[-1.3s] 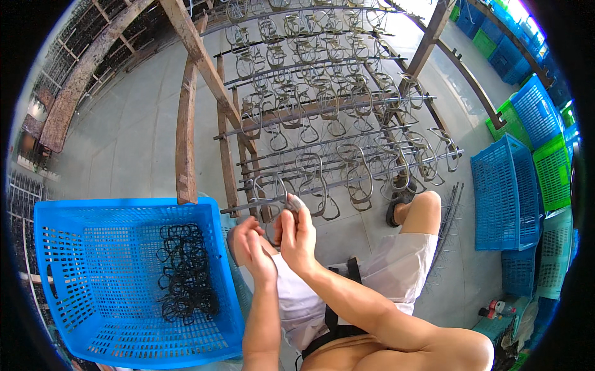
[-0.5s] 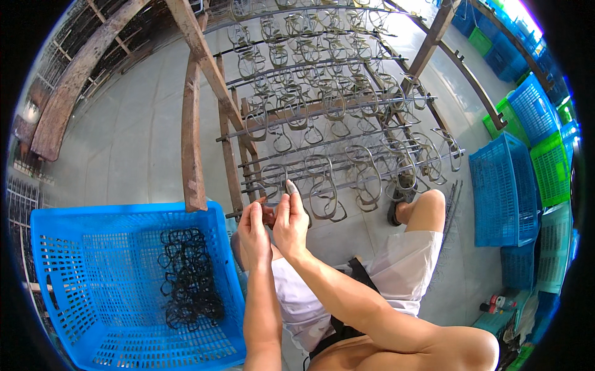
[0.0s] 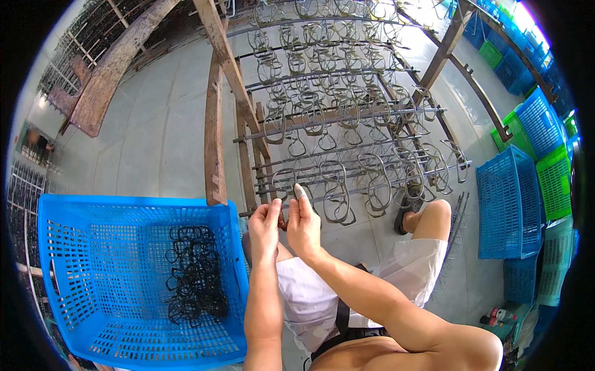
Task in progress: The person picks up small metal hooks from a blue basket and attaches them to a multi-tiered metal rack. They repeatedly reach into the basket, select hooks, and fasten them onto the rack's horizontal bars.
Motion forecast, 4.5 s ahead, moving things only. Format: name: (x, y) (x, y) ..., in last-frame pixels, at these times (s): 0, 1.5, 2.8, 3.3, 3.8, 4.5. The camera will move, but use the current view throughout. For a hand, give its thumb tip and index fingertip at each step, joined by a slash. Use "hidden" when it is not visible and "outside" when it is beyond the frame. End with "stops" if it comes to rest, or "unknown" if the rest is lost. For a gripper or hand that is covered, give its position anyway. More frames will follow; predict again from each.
metal hook rod loaded with eyeglass frames: (358, 189) (370, 80) hidden hidden (342, 54) (342, 54)
metal rod with wire hooks: hidden hidden (439, 76) (365, 189) (363, 184) (363, 184)
left hand: (276, 199)/(279, 211) (217, 89)/(210, 76) outside (285, 227)/(290, 220) (283, 198)/(287, 195) (222, 266)/(212, 248)
right hand: (292, 203)/(297, 187) (492, 104)/(491, 99) (550, 144)/(547, 135) (453, 163)/(447, 161) (453, 195)/(452, 187) (350, 254)/(350, 251)

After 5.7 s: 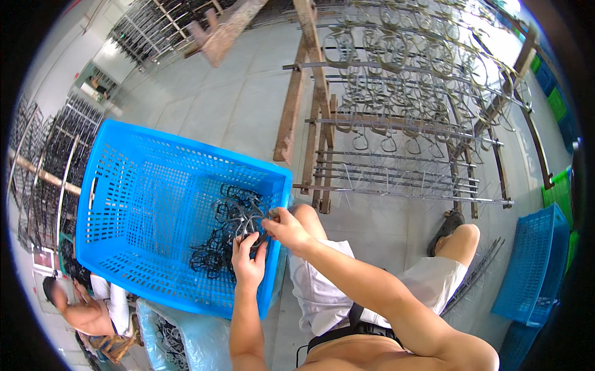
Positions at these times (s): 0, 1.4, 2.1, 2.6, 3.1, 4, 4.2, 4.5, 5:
dark eyeglass frame: (253, 221) (501, 194) (496, 190) (499, 195) (505, 196) stops
bunch of dark eyeglass frames: (242, 227) (260, 219) (261, 214) (256, 210) (244, 207) (241, 204) (229, 201) (238, 207) (234, 211)
left hand: (265, 243)/(256, 232) (253, 225)/(243, 215) (254, 225)/(253, 224) (236, 213)/(240, 217) (236, 220)/(243, 221) (209, 208)/(212, 204) (207, 208)/(212, 206) (207, 212)/(214, 210) (202, 215)/(207, 211)
right hand: (263, 220)/(268, 214) (507, 200)/(506, 194) (502, 197)/(500, 191) (506, 197)/(503, 193) (464, 193)/(473, 182) (495, 200)/(495, 193) (491, 197)/(488, 191) stops

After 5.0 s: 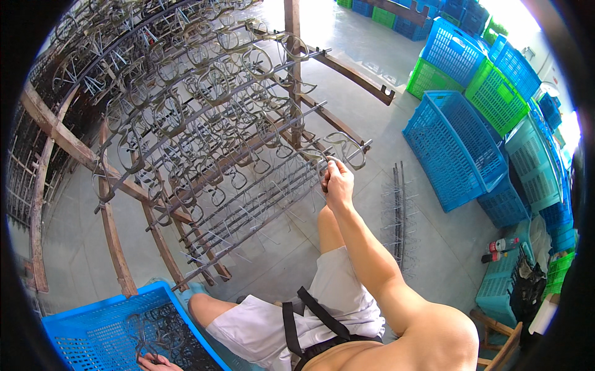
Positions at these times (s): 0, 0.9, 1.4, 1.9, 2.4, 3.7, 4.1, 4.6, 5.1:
dark eyeglass frame: hidden hidden hidden (202, 320) (172, 333) (288, 190) stops
bunch of dark eyeglass frames: (153, 338) (183, 339) (208, 328) (194, 339) (161, 332) (157, 336) (169, 328) (222, 319) (236, 303)
left hand: (138, 355)/(140, 349) (152, 367)/(167, 363) (174, 341)/(184, 335) (176, 356)/(180, 343) (184, 347)/(158, 341) (139, 358)/(142, 353) (153, 357)/(156, 350) (195, 343)/(210, 338) (242, 328)/(241, 320)
right hand: (331, 161)/(325, 159) (326, 159)/(324, 159) (323, 162)/(328, 158) (208, 314)/(205, 289) (180, 338)/(169, 329) (304, 183)/(299, 181) (302, 184)/(298, 179) (296, 187)/(294, 181) (299, 187)/(302, 178)

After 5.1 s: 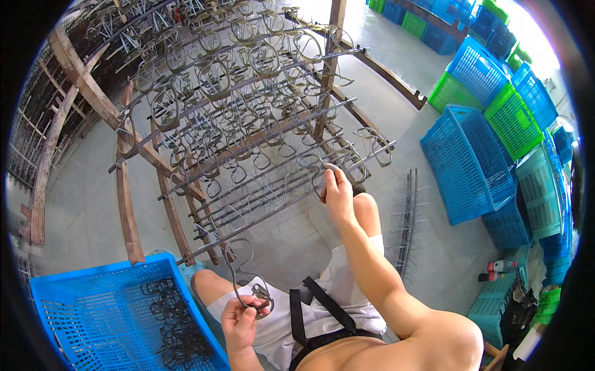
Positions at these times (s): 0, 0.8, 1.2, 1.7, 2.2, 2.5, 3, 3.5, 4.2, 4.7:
dark eyeglass frame: (225, 246) (289, 195) (284, 196) (278, 199) (284, 196) stops
dark eyeglass frame: hidden (229, 294) (235, 303) (243, 285) (245, 274) (248, 262) (266, 219) (253, 216) (242, 218) (251, 215)
bunch of dark eyeglass frames: hidden hidden hidden hidden hidden hidden (179, 314) (166, 307) (172, 303) (167, 313)
left hand: (252, 310)/(252, 301) (228, 298)/(222, 289) (220, 307)/(218, 298) (234, 305)/(235, 293) (243, 299)/(246, 292) (262, 298)/(261, 291) (195, 319)/(179, 318) (172, 318)/(164, 315) (172, 308)/(165, 303) (163, 322)/(155, 314)
right hand: (327, 174)/(330, 166) (304, 193)/(301, 187) (298, 190)/(292, 185) (286, 196)/(286, 188) (297, 203)/(296, 194) (269, 269)/(263, 250) (283, 217)/(279, 207) (271, 211)/(266, 206) (249, 218)/(252, 206) (255, 215)/(260, 201)

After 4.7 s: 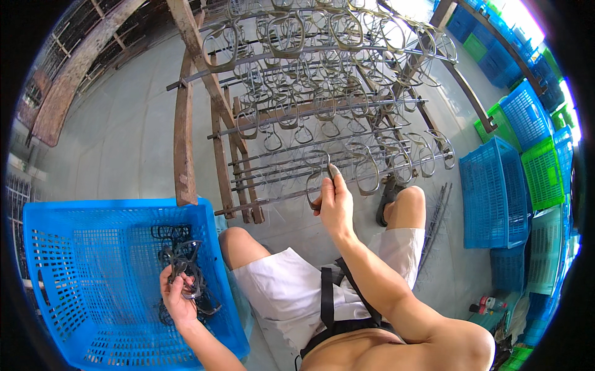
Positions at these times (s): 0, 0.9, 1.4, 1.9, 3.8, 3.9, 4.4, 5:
dark eyeglass frame: (319, 180) (329, 198) stops
dark eyeglass frame: hidden (261, 278) (272, 184) (268, 187) (293, 206) stops
dark eyeglass frame: hidden hidden hidden hidden hidden hidden (313, 299) (363, 251)
bunch of dark eyeglass frames: (186, 269) (210, 278) (212, 276) (215, 272) (223, 279) (224, 279) (255, 272) (323, 279)
left hand: (179, 279)/(171, 268) (206, 280)/(198, 272) (196, 271)/(193, 264) (201, 270)/(197, 263) (205, 284)/(189, 275) (209, 284)/(191, 273) (243, 279)/(255, 268) (341, 276)/(327, 264)
right hand: (324, 181)/(328, 168) (268, 263)/(261, 269) (287, 188)/(285, 179) (281, 188)/(280, 180) (298, 243)/(303, 240) (299, 246)/(305, 243) (320, 266)/(309, 273) (372, 198)/(353, 208)

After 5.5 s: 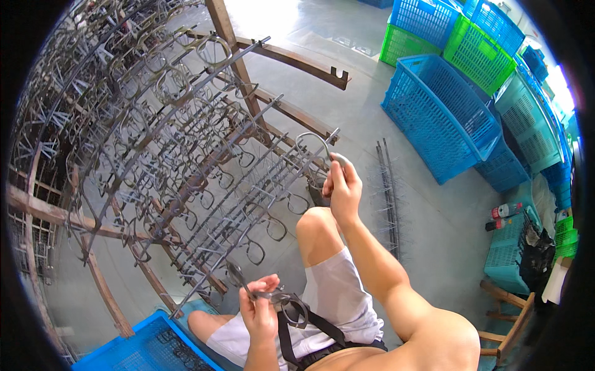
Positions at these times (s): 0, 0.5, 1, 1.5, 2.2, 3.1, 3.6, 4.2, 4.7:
dark eyeglass frame: (316, 165) (300, 156) (295, 158) (290, 163) (284, 174) (284, 166) (284, 168) (295, 166) (294, 170)
bunch of dark eyeglass frames: (270, 297) (271, 299) (266, 301) (256, 307) (250, 313) (249, 313) (251, 312) (243, 318) (233, 324)
left hand: (263, 291)/(261, 286) (271, 309)/(263, 303) (273, 322)/(262, 310) (261, 331)/(252, 315) (252, 335)/(248, 318) (253, 335)/(248, 319) (254, 334)/(250, 319) (244, 340)/(240, 325) (241, 347)/(236, 331)
right hand: (335, 162)/(331, 156) (318, 153)/(313, 150) (311, 157)/(305, 151) (305, 160)/(302, 153) (298, 166)/(296, 160) (303, 158)/(299, 153) (302, 161)/(301, 152) (310, 153)/(305, 151) (280, 274)/(277, 261)

